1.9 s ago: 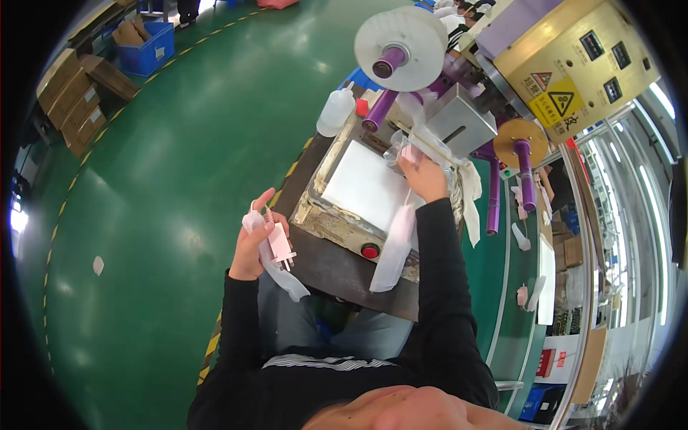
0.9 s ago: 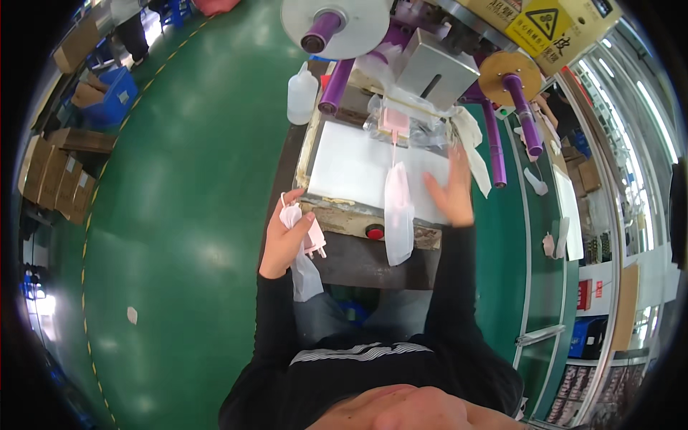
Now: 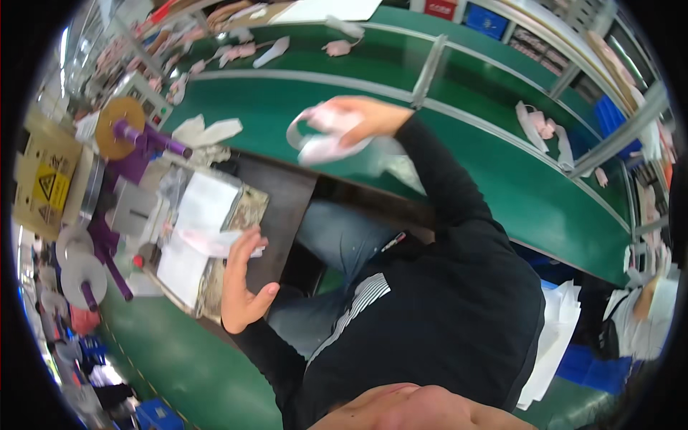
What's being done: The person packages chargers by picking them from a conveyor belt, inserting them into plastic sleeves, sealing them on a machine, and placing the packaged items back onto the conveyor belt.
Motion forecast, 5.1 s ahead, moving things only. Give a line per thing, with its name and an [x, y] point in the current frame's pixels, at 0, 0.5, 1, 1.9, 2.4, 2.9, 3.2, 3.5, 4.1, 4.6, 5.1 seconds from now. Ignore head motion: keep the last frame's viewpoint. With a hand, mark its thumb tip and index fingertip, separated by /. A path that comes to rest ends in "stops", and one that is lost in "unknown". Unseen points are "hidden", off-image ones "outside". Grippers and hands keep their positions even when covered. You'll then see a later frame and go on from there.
pink charger with sleeved cable: [333, 120] [511, 100] [511, 100] [511, 100] [511, 100] [511, 100] [511, 100] hidden hidden hidden hidden
left hand: [279, 281]/[256, 235] [183, 249]/[182, 250] [183, 255]/[182, 258] [191, 247]/[186, 247] [194, 251]/[186, 252] [182, 247]/[180, 248] [244, 174]/[223, 160] [246, 167]/[221, 177] [252, 198]/[233, 212] [174, 257]/[181, 267] [181, 260]/[186, 270]
right hand: [347, 148]/[324, 119] [399, 56]/[398, 43] [288, 161]/[292, 189] [300, 157]/[287, 161] [208, 132]/[184, 138] [211, 152]/[197, 158] [233, 209]/[214, 214] [245, 201]/[242, 198] [271, 219]/[261, 213] [254, 93]/[186, 190] [258, 90]/[193, 176]

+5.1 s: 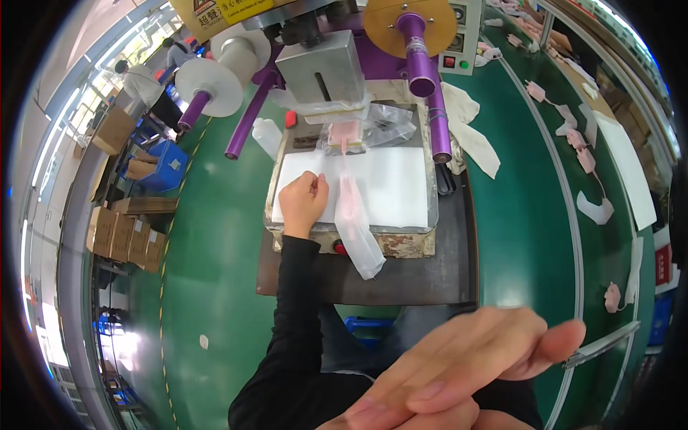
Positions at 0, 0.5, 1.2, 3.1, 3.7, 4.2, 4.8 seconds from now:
pink charger with sleeved cable: [344, 132] [344, 132] [344, 132] [344, 132] [348, 130] [276, 244] [271, 266]
pink charger with sleeved cable: [613, 297] [613, 297] [613, 297] [612, 320] [660, 270] [360, 146] [356, 122]
left hand: [321, 175]/[314, 187] [354, 199]/[344, 198] [431, 304]/[432, 263] [386, 227]/[373, 225] [366, 164]/[359, 155] [267, 249]/[259, 201] [272, 256]/[268, 231]
right hand: [573, 334]/[422, 390] [355, 274]/[357, 245] [338, 311]/[353, 273] [618, 313]/[630, 290] [655, 279]/[651, 257] [363, 157]/[379, 135] [352, 134]/[374, 110]

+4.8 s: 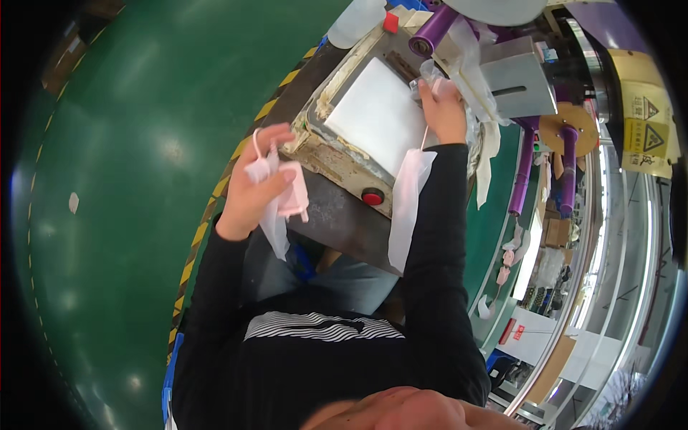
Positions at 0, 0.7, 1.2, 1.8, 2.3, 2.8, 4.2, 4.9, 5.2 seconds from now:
pink charger with sleeved cable: [291, 189] [387, 260] [483, 393] [486, 382] hidden hidden hidden hidden hidden
pink charger with sleeved cable: [443, 90] [450, 107] [450, 107] [450, 107] [442, 95] [376, 188] [286, 166] [476, 310] [464, 400]
pink charger with sleeved cable: [502, 276] [502, 276] [502, 276] [502, 265] [536, 329] [462, 193] [437, 93] stops
left hand: [289, 171]/[284, 126] [378, 266]/[385, 200] [400, 318]/[418, 306] [395, 236]/[396, 231] [409, 134]/[411, 122] [360, 182]/[367, 96] [281, 133]/[289, 108] [392, 321]/[420, 287] [384, 296]/[400, 291]
right hand: [419, 86]/[443, 82] [382, 307]/[420, 224] [450, 379]/[459, 382] [490, 283]/[498, 272] [532, 329]/[538, 318] [453, 198]/[456, 175] [414, 230]/[432, 214] [441, 295]/[467, 274] [436, 389]/[449, 390]

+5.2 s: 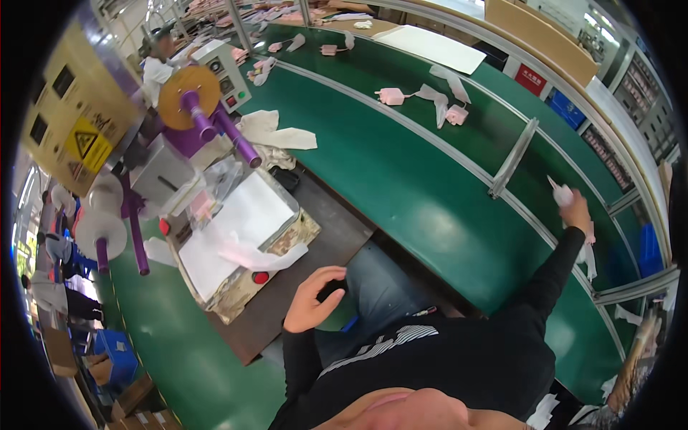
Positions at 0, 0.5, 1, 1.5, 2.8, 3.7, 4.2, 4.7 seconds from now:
pink charger with sleeved cable: [200, 205] [200, 205] [200, 205] [206, 261] [244, 320] [414, 153] [581, 223] hidden
pink charger with sleeved cable: [456, 114] [442, 108] [500, 89] [246, 217] [200, 204] stops
pink charger with sleeved cable: [391, 97] [391, 97] [391, 97] [391, 97] [391, 97] [391, 97] [391, 97] [443, 112]
left hand: [341, 293]/[343, 276] [319, 279]/[319, 268] [232, 231]/[222, 235] [213, 264]/[189, 254] [229, 317]/[212, 307] [315, 291]/[305, 271] [227, 225]/[216, 222] [228, 223]/[222, 221]
right hand: [562, 205]/[570, 187] [458, 115]/[450, 106] [497, 71]/[489, 62] [274, 205]/[267, 193] [306, 217]/[307, 202] [425, 167]/[419, 144] [515, 145]/[523, 132] [454, 115]/[454, 104]

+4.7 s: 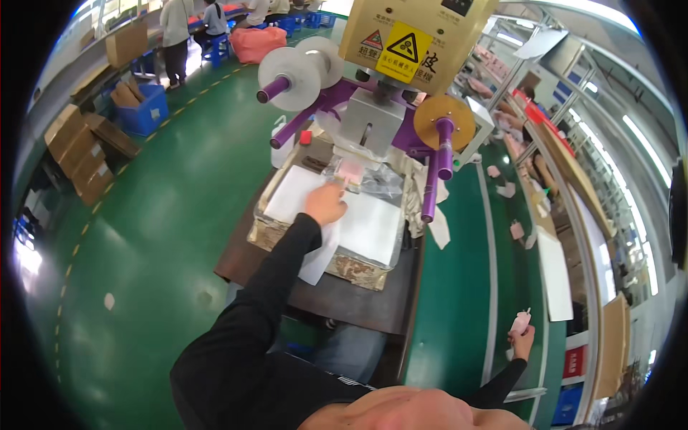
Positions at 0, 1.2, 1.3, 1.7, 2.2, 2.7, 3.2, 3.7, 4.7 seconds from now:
pink charger with sleeved cable: [350, 170] [178, 287] [188, 278] [259, 240] [242, 247] [400, 284] outside hidden hidden
pink charger with sleeved cable: [520, 324] [346, 164] [350, 167] stops
left hand: [344, 203]/[342, 196] [159, 283]/[155, 260] [167, 271]/[165, 247] [267, 236]/[265, 208] [227, 243]/[221, 210] [340, 319]/[365, 292] [349, 227]/[352, 219] [345, 196]/[337, 195] [338, 187]/[332, 189]
right hand: [517, 331]/[525, 325] [344, 173]/[369, 163] [341, 176]/[370, 162] [387, 220]/[405, 207] [301, 273]/[282, 271] [416, 279]/[404, 276] outside [444, 241]/[444, 214] [441, 365]/[435, 358]

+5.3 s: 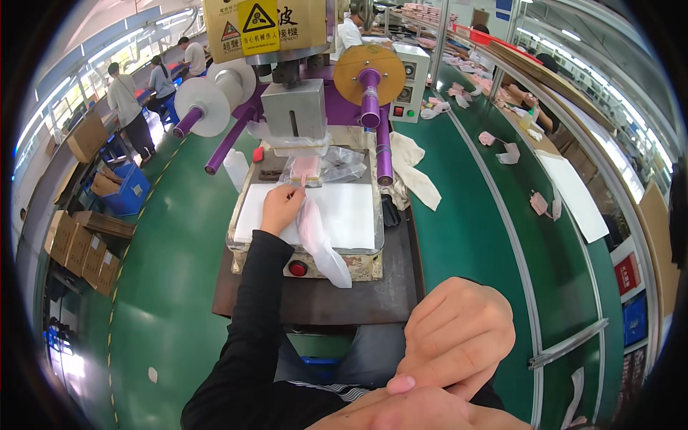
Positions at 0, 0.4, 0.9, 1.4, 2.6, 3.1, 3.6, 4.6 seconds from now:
right hand: [425, 397]/[401, 377] [430, 391]/[399, 374] [432, 393]/[402, 368] [427, 391]/[394, 371] [423, 390]/[386, 371] [426, 391]/[391, 374] [432, 396]/[396, 379] [488, 421]/[441, 408]

